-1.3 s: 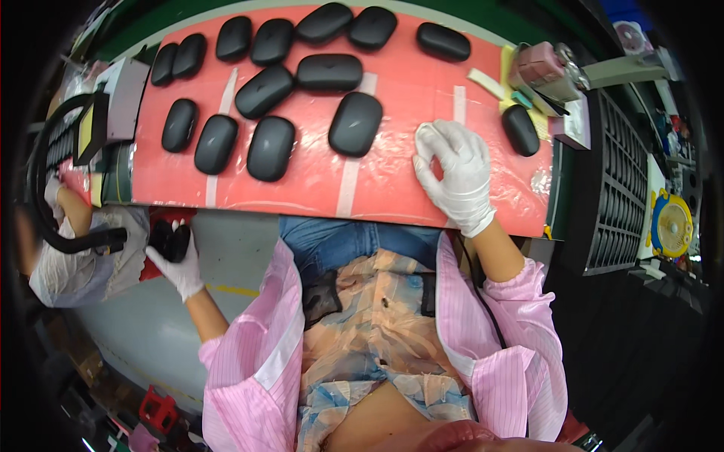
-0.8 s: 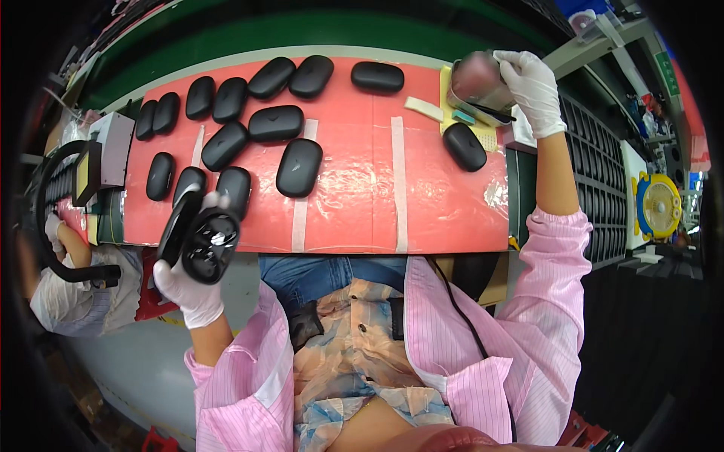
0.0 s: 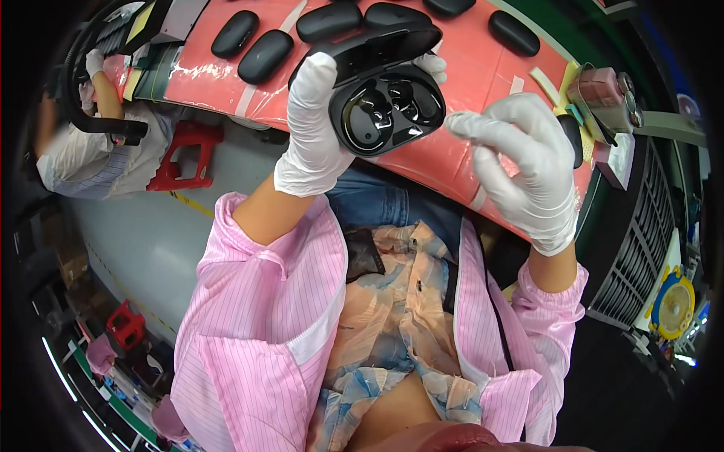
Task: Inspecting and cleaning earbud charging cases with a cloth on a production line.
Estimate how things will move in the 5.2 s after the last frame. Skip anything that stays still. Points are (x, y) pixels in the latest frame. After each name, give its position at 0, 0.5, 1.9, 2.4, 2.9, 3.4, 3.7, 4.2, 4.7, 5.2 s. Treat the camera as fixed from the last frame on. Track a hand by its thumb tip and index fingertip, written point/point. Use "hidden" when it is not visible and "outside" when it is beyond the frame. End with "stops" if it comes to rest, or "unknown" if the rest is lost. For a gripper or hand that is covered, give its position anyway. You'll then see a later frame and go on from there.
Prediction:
open black earbud charging case: (382, 99) (391, 118) (412, 105) (413, 125) (315, 178) (173, 134) (180, 125) (213, 145) (434, 103) (425, 130)
small white cleaning cloth: (455, 122) (442, 126) (489, 110) (450, 151) (421, 133) (472, 113) (472, 124) (488, 112) (545, 125) (462, 134)
left hand: (308, 43)/(420, 43) (324, 66)/(428, 54) (345, 45)/(443, 51) (386, 97)/(442, 77) (268, 149)/(356, 144) (154, 141)/(167, 130) (160, 132)/(171, 120) (153, 150)/(206, 104) (374, 8)/(474, 48) (367, 39)/(457, 64)
right hand: (478, 141)/(447, 117) (465, 155)/(440, 135) (494, 134)/(489, 112) (467, 164)/(452, 153) (438, 144)/(427, 133) (478, 134)/(470, 114) (478, 137)/(472, 124) (490, 129)/(486, 116) (535, 146)/(538, 126) (505, 156)/(478, 130)

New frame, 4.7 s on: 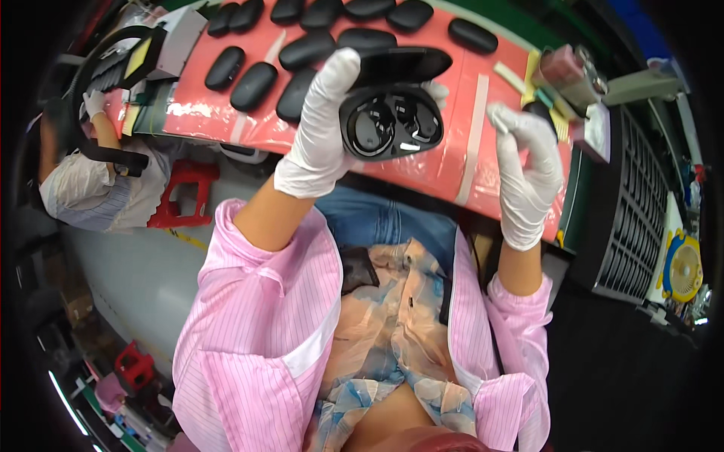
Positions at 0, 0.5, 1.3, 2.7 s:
open black earbud charging case: (391, 108) (391, 135) (386, 128) (403, 134)
small white cleaning cloth: (496, 114) (425, 136) (427, 151) (477, 144)
left hand: (334, 42)/(422, 61) (334, 66)/(413, 77) (351, 61)/(413, 81) (351, 74)/(411, 83)
right hand: (491, 134)/(488, 116) (467, 149)/(436, 129) (461, 164)/(434, 146) (481, 157)/(478, 141)

